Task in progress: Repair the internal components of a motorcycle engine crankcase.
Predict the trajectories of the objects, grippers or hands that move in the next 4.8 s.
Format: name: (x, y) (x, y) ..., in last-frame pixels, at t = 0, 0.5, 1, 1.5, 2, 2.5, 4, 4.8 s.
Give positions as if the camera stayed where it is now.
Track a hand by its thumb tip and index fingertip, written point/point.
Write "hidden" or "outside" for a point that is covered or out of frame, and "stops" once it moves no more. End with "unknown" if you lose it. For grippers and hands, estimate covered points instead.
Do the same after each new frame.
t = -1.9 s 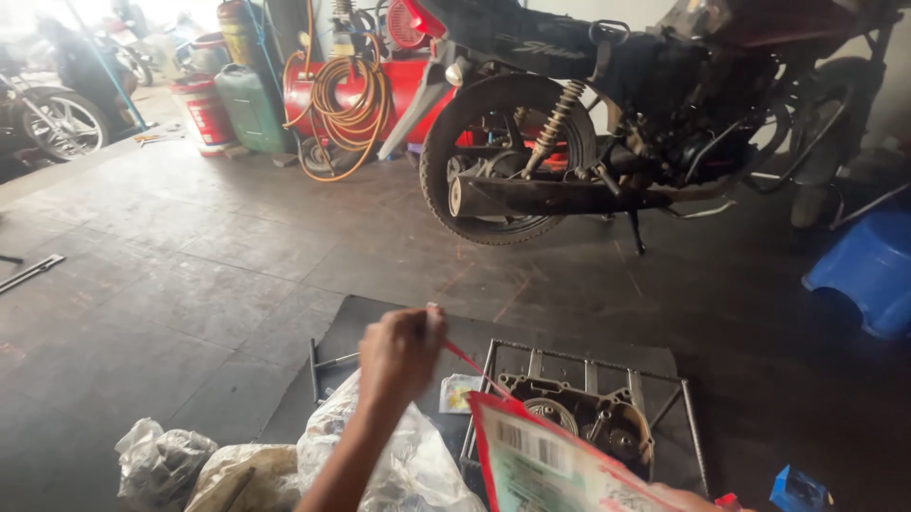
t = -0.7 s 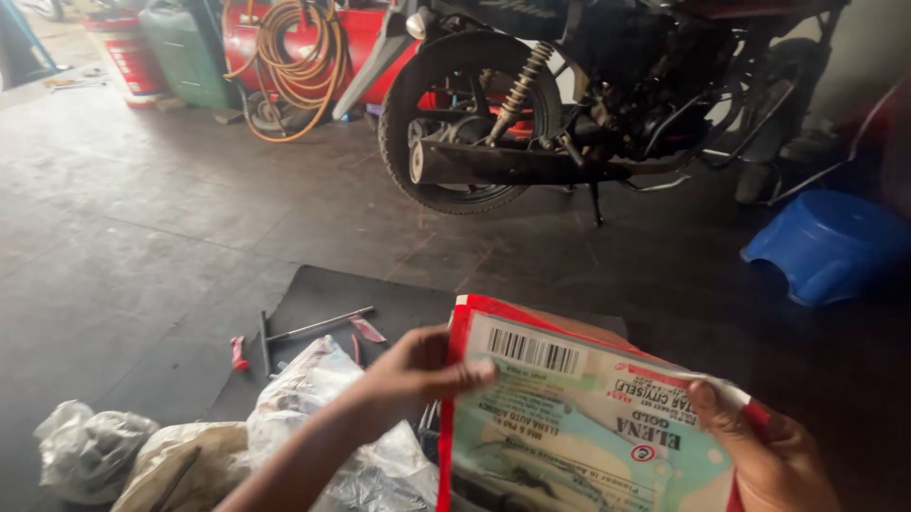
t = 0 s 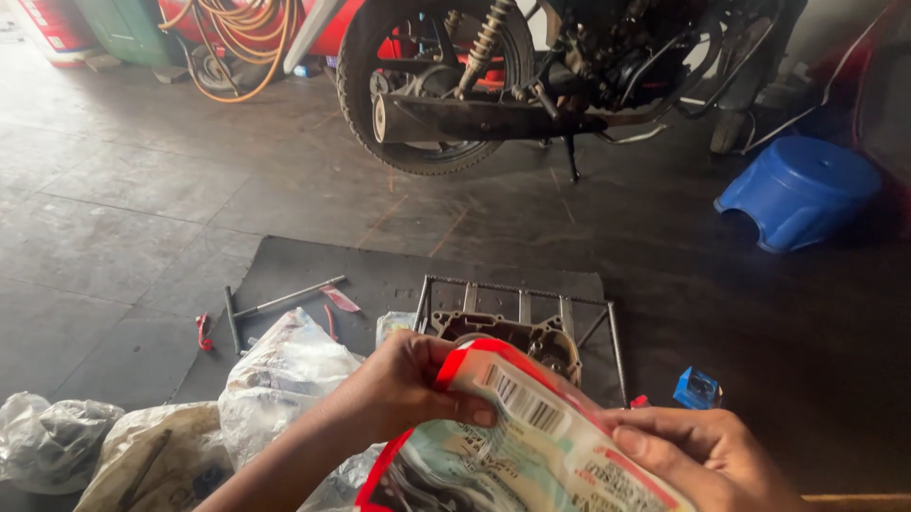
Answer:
red-edged plastic gasket packet: (520, 455) (503, 441) (510, 431) (497, 408) (471, 417) (459, 419) (512, 478) (517, 465)
left hand: (485, 419)/(496, 388) (454, 386)/(465, 362) (469, 355)/(411, 299) (531, 457)/(505, 484) (509, 482)/(490, 494) outside/(510, 494) (447, 424)/(443, 393) (489, 449)/(476, 414)
right hand: (636, 442)/(607, 429) (645, 486)/(592, 456) (585, 466)/(587, 460) (572, 508)/(591, 504) outside/(556, 499) outside/(537, 456) (587, 439)/(580, 410) (576, 435)/(582, 413)

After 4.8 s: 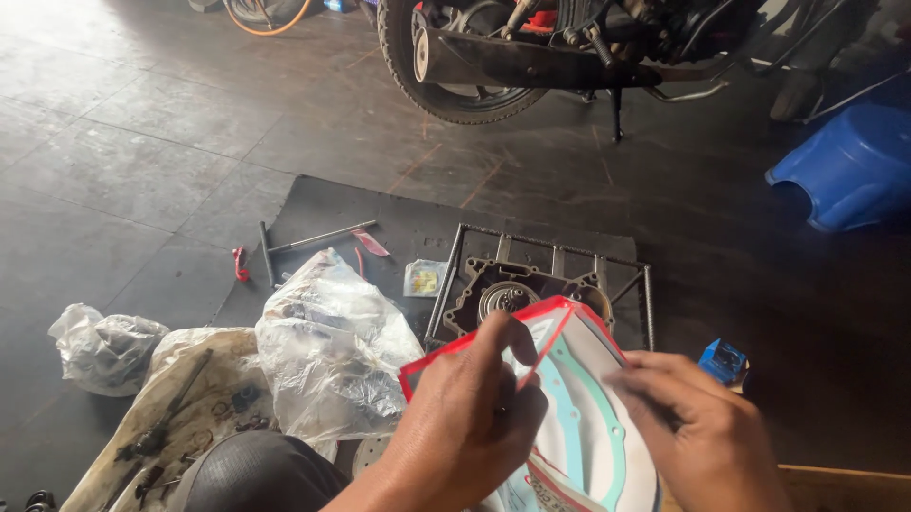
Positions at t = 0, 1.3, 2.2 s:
red-edged plastic gasket packet: (555, 412) (543, 397) (534, 412)
left hand: (534, 393)/(522, 358) (536, 433)/(527, 392) (528, 422)/(515, 385)
right hand: (615, 392)/(622, 372) (624, 430)/(640, 414) (614, 420)/(630, 414)

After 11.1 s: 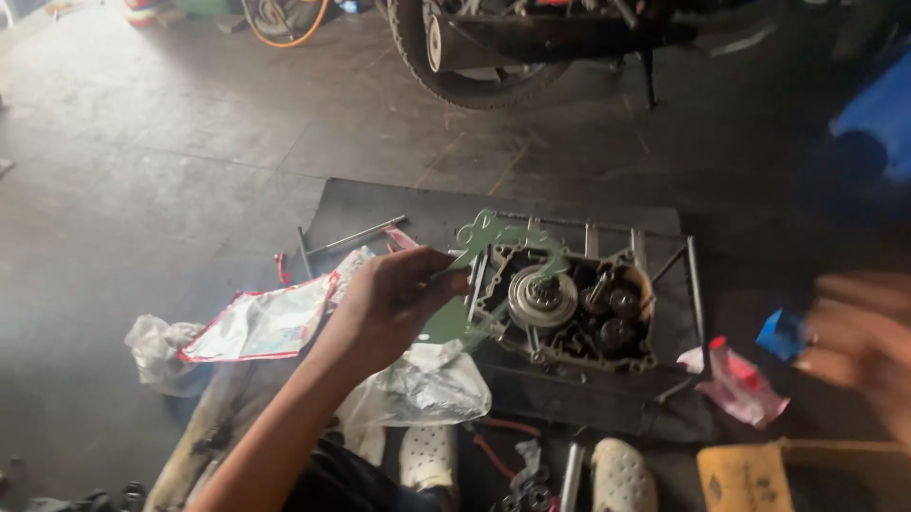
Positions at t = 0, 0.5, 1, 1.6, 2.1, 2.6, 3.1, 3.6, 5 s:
green crankcase gasket: (484, 284) (571, 336) (607, 333) (573, 307) stops
large clear plastic bag: (413, 377) (413, 377) (413, 377) (413, 377) (413, 377) (413, 377) (372, 291) (379, 299) (379, 299)
left hand: (456, 284)/(460, 272) (500, 260)/(508, 266) (527, 277)/(526, 254) (469, 291)/(448, 254) (485, 368)/(458, 328) (438, 375)/(412, 315) (435, 370)/(404, 337) (452, 377)/(422, 333) (431, 412)/(421, 354)
right hand: (787, 311)/(766, 280) (657, 325)/(633, 326) (683, 301)/(667, 290) (673, 364)/(686, 350) (547, 491)/(545, 463) (484, 485)/(494, 465) (336, 486)/(341, 470) (512, 499)/(532, 491) unknown

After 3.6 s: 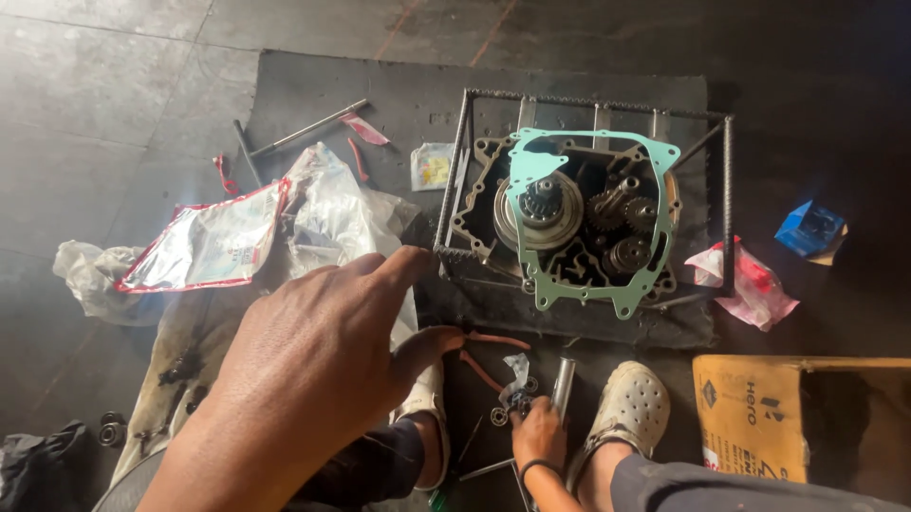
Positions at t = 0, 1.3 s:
left hand: (454, 344)/(408, 280) (426, 367)/(410, 294)

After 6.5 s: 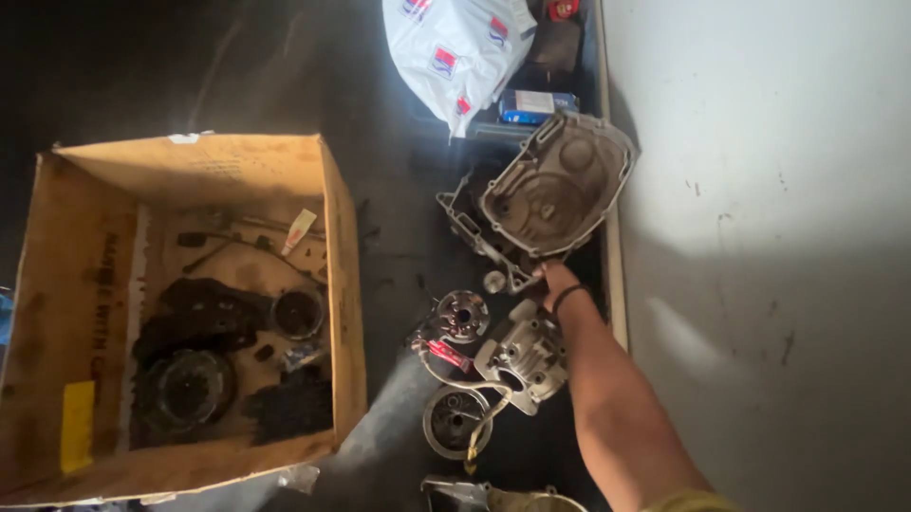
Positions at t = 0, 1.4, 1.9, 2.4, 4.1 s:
metal crankcase half with bores: (491, 235) (553, 321) outside outside hidden
right hand: (536, 268)/(533, 270) (574, 316)/(553, 314) unknown

